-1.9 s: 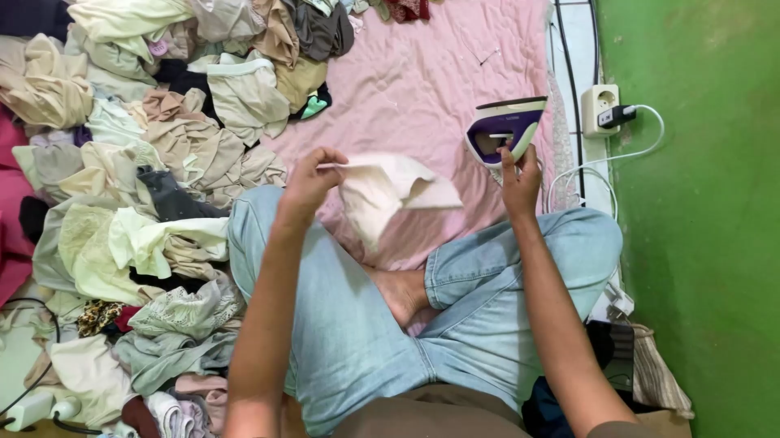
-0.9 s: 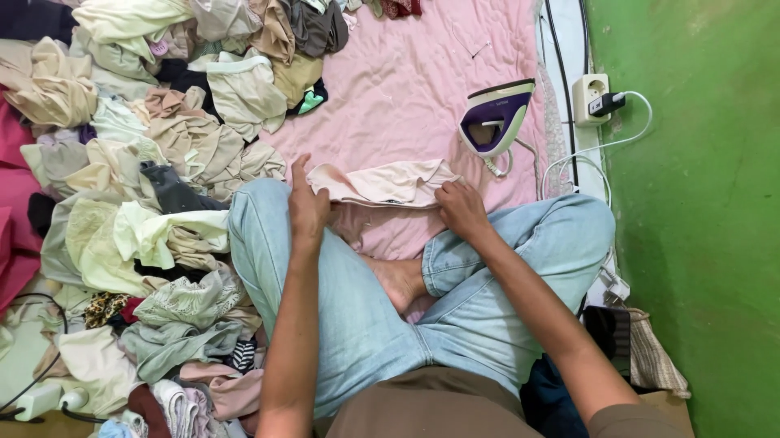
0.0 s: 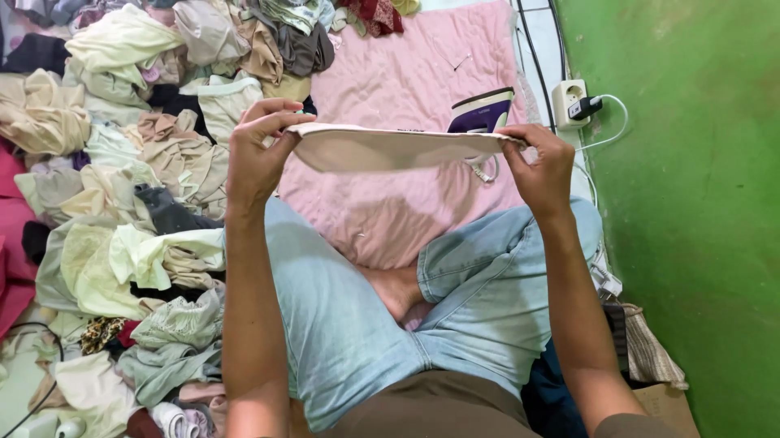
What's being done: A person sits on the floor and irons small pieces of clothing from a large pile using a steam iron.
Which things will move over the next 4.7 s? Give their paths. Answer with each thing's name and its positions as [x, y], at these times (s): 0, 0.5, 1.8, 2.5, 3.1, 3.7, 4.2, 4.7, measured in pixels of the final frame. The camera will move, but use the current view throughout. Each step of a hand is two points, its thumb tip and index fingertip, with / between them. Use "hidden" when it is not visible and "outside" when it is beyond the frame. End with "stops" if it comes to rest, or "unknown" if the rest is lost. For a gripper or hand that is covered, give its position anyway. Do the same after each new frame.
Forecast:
purple and white steam iron: [481, 114] [481, 114] [431, 189] [415, 160] [415, 170] [386, 195] [434, 187] [447, 189]
pale pink underwear with small dark logo: [396, 146] [393, 178] [379, 179] [378, 182] [390, 180] stops
left hand: [304, 131]/[314, 117] [321, 208]/[326, 208] [315, 193]/[311, 188] [317, 194]/[312, 189] [312, 193]/[312, 189] stops
right hand: [499, 137]/[495, 135] [469, 197]/[481, 181] [406, 184]/[426, 173] [397, 140]/[416, 142] [394, 192]/[395, 171] [358, 206]/[366, 187] [403, 197]/[419, 179] [420, 194]/[436, 179]

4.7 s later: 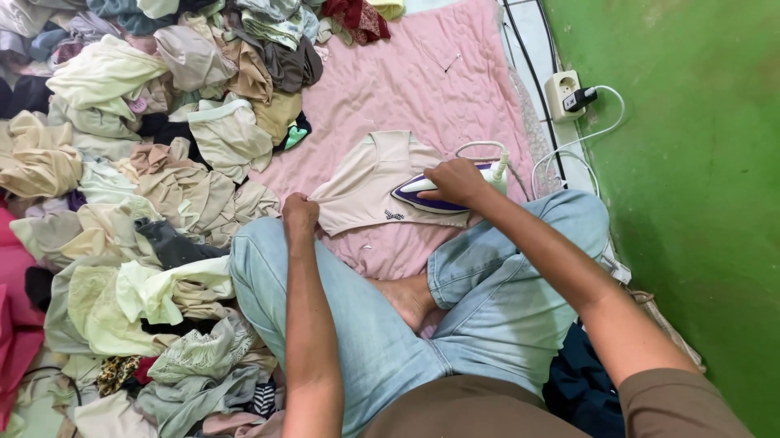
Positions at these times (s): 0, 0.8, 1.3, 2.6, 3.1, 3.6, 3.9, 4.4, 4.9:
purple and white steam iron: [447, 190] [410, 167] [405, 167] [454, 121] [465, 117] [471, 123] stops
pale pink underwear with small dark logo: [385, 185] [382, 188] [382, 190] [395, 183] [396, 181] [400, 190] [397, 197] stops
left hand: [307, 208]/[311, 203] [311, 191]/[311, 194] [312, 168]/[313, 173] [324, 160]/[321, 161] [364, 149]/[367, 138] [390, 169]/[396, 163] [391, 212]/[396, 211] [375, 211]/[379, 205] [370, 218]/[373, 209]
right hand: [420, 197]/[435, 180] [382, 169]/[397, 153] [378, 159]/[400, 151] [428, 97]/[453, 96] [444, 107]/[462, 96] [452, 143]/[453, 120] [422, 206]/[418, 195] [410, 208]/[414, 207] [409, 219]/[412, 212]

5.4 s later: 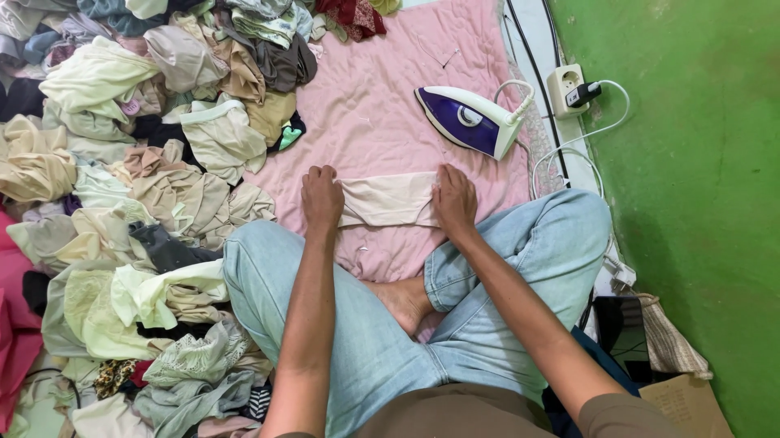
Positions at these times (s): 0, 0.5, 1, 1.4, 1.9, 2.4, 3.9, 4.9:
purple and white steam iron: [469, 120] [469, 120] [466, 116] [437, 153] [398, 207] [403, 191] [406, 189] [464, 152]
pale pink underwear with small dark logo: [388, 200] [385, 198] [387, 199] [387, 200] [385, 199] [377, 199] [379, 199] [414, 196]
left hand: [336, 185]/[334, 177] [321, 183]/[315, 179] [309, 199]/[307, 196] [305, 194]/[307, 188] [308, 196]/[310, 190] [303, 196]/[306, 192] [312, 185]/[316, 186] [384, 183]/[381, 169]
right hand: [435, 188]/[440, 168] [447, 175]/[450, 161] [467, 113]/[482, 98] [423, 146]/[448, 135] [379, 211]/[400, 195] [382, 182]/[405, 175] [385, 187]/[399, 169] [466, 131]/[488, 139]

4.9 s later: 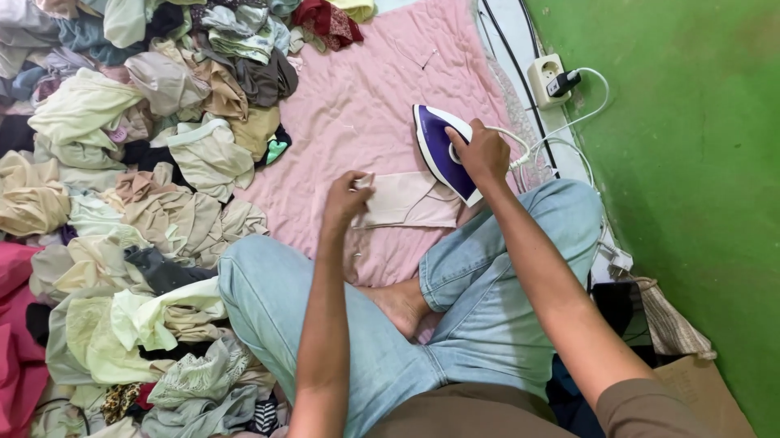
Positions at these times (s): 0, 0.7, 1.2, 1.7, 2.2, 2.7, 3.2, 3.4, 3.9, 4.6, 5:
purple and white steam iron: [448, 151] [457, 146] [454, 148] [454, 147] [457, 148] [468, 142] [463, 143] [460, 146] [444, 161] [397, 193] [396, 205]
pale pink underwear with small dark logo: [402, 200] [407, 197] [408, 197] [406, 196] [402, 198] [382, 196] [381, 197] stops
left hand: [370, 189]/[367, 175] [399, 194]/[390, 175] [410, 200]/[390, 189] [407, 209]/[399, 203] [445, 217]/[442, 214] [366, 213]/[365, 216] [376, 217]/[367, 220] [360, 209]/[359, 205] [360, 223]/[346, 222] [362, 225]/[360, 225] [357, 219]/[360, 223]
right hand: [446, 130]/[470, 136] [460, 124]/[480, 133] [456, 126]/[477, 133] [456, 127]/[477, 133] [458, 126]/[478, 133] [471, 116]/[486, 130] [465, 118]/[481, 132] [461, 122]/[479, 134] [438, 141]/[461, 146] [385, 186]/[402, 174] [390, 209]/[401, 188]

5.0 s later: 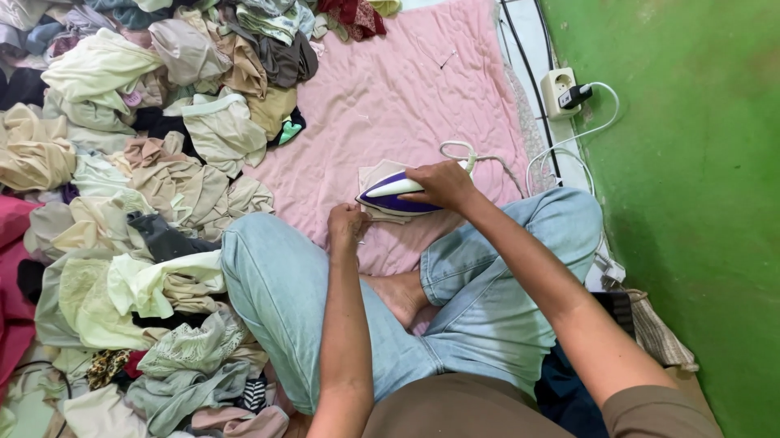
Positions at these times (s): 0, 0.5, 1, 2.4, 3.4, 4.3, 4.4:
purple and white steam iron: [408, 195] [411, 196] [414, 197] [460, 157] [465, 162] [423, 184] [422, 178]
pale pink underwear with small dark logo: [386, 193] [389, 194] [390, 195] [390, 176] [413, 192] [399, 193] [399, 193]
left hand: [364, 208]/[366, 213] [369, 221]/[368, 214] [370, 221]/[369, 215] [371, 188]/[367, 185] [382, 204]/[376, 197] [362, 193]/[362, 190] [362, 194]/[362, 190]
right hand: [402, 198]/[415, 179] [407, 208]/[418, 189] [406, 202]/[416, 180] [447, 139]/[471, 139] [454, 140]/[474, 143] [417, 159]/[435, 160] [416, 152]/[434, 152]

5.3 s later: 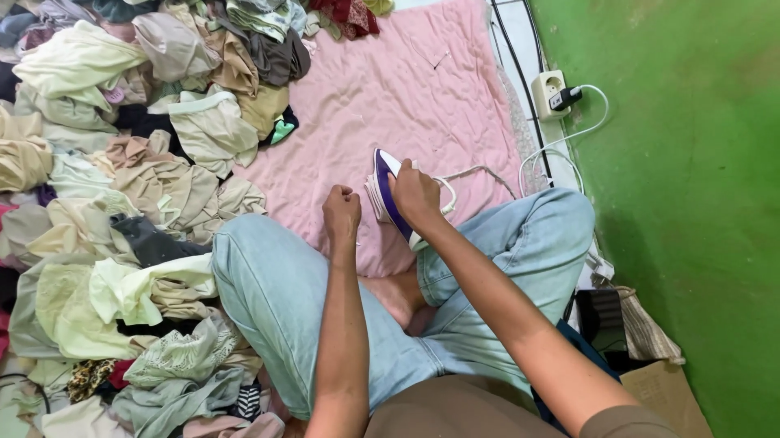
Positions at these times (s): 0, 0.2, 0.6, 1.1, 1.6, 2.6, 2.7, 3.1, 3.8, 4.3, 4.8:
purple and white steam iron: [399, 195] [396, 192] [435, 179] [427, 185] [428, 174] [427, 180] [425, 188] [427, 202] [428, 204] [438, 190] [440, 196]
left hand: [353, 197]/[351, 194] [361, 197]/[360, 199] [380, 201]/[368, 198] [377, 200]/[368, 199] [376, 204]/[370, 201] [372, 203]/[368, 200] stops
right hand: [391, 175]/[407, 174] [390, 170]/[406, 170] [428, 157]/[446, 158] [413, 165]/[433, 156] [423, 152]/[440, 152] [421, 158]/[438, 155] [413, 171]/[431, 165] [421, 201]/[425, 186] [412, 198]/[427, 191] [409, 199]/[439, 185] [414, 209]/[436, 191]

